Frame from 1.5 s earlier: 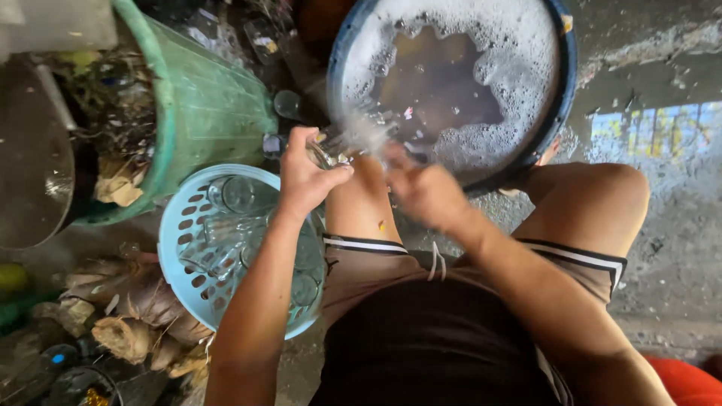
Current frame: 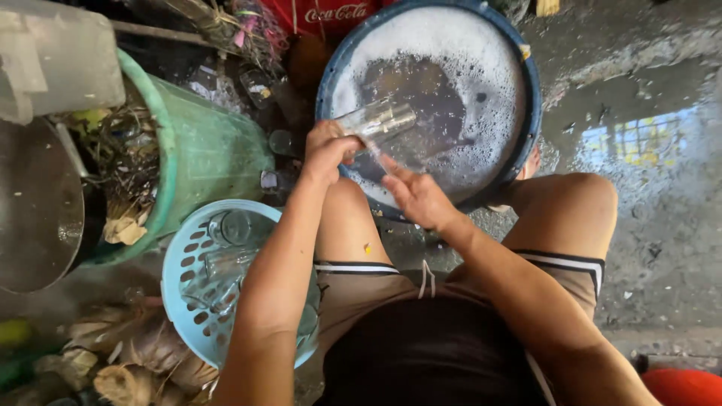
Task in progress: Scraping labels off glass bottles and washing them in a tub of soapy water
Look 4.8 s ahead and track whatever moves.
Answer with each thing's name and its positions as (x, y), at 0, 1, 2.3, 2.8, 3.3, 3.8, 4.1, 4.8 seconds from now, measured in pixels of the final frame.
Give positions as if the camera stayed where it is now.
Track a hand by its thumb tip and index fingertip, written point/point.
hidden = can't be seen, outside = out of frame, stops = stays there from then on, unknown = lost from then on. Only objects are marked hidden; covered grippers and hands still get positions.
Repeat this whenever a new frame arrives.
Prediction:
clear glass jar: (377, 122) (367, 140) (221, 189) (194, 346) (207, 338) (220, 331) stops
large kitchen knife: (370, 147) (398, 123) (449, 138) (439, 155) (462, 128) (485, 100) (481, 97) (510, 76)
left hand: (363, 143)/(348, 137) (359, 171)/(341, 127) (220, 222)/(188, 207) (216, 342)/(179, 354) (239, 336)/(195, 350) (331, 249)/(311, 242) (393, 244)/(394, 241) (406, 166)/(402, 162)
right hand: (387, 181)/(384, 168) (395, 171)/(396, 161) (456, 162)/(457, 176) (451, 178)/(456, 197) (460, 172)/(461, 161) (483, 115)/(487, 109) (478, 106)/(482, 100) (506, 82)/(509, 75)

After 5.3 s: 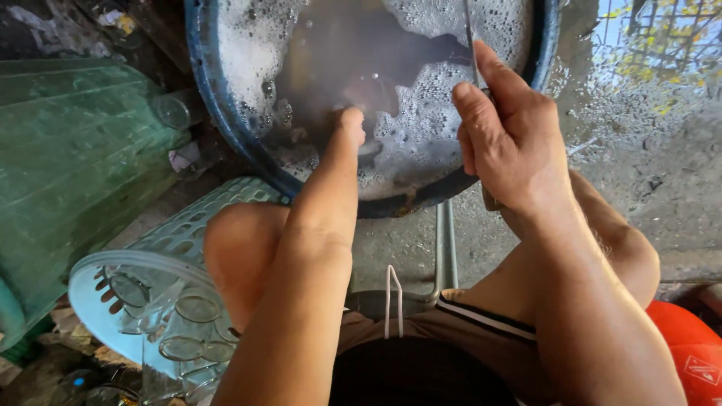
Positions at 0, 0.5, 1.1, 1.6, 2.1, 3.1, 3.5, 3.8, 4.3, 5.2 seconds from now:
large kitchen knife: (472, 51) (462, 57) (476, 43) (470, 54) (427, 55) (329, 68) (319, 97) (287, 157) (282, 296) (220, 246)
glass jar with colorful label: hidden hidden hidden (375, 112) (361, 120) (278, 211) (264, 187) (248, 229) (258, 265) (254, 267)
left hand: (362, 125)/(363, 132) (370, 96)/(367, 102) (397, 88)/(396, 94) (373, 90)/(377, 90) (344, 100)/(361, 97) (265, 207)/(283, 197) (249, 216)/(221, 165) (255, 267)/(204, 212) (268, 291)/(211, 255) (259, 297)/(206, 262)
right hand: (461, 86)/(476, 41) (453, 91)/(465, 45) (468, 90)/(479, 40) (462, 93)/(476, 48) (428, 110)/(439, 80) (343, 146)/(337, 115) (316, 163)/(318, 132) (290, 224)/(304, 166) (298, 309)/(293, 272) (321, 282)/(320, 260)

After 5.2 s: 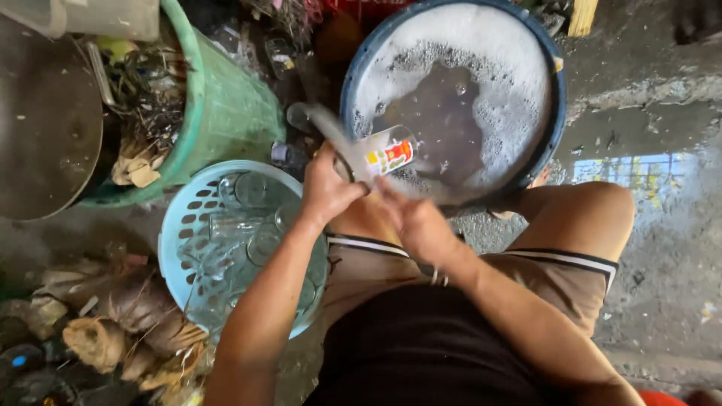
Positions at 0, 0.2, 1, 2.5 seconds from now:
large kitchen knife: (347, 149) (350, 148) (395, 160) (403, 135)
glass jar with colorful label: (378, 155) (378, 150) (373, 154) (360, 151)
left hand: (370, 180)/(348, 143) (368, 187)/(344, 145) (366, 189)/(341, 144) (350, 161)/(333, 155)
right hand: (406, 195)/(407, 184) (380, 193)/(378, 170) (395, 184)/(395, 169) (423, 170)/(419, 180)

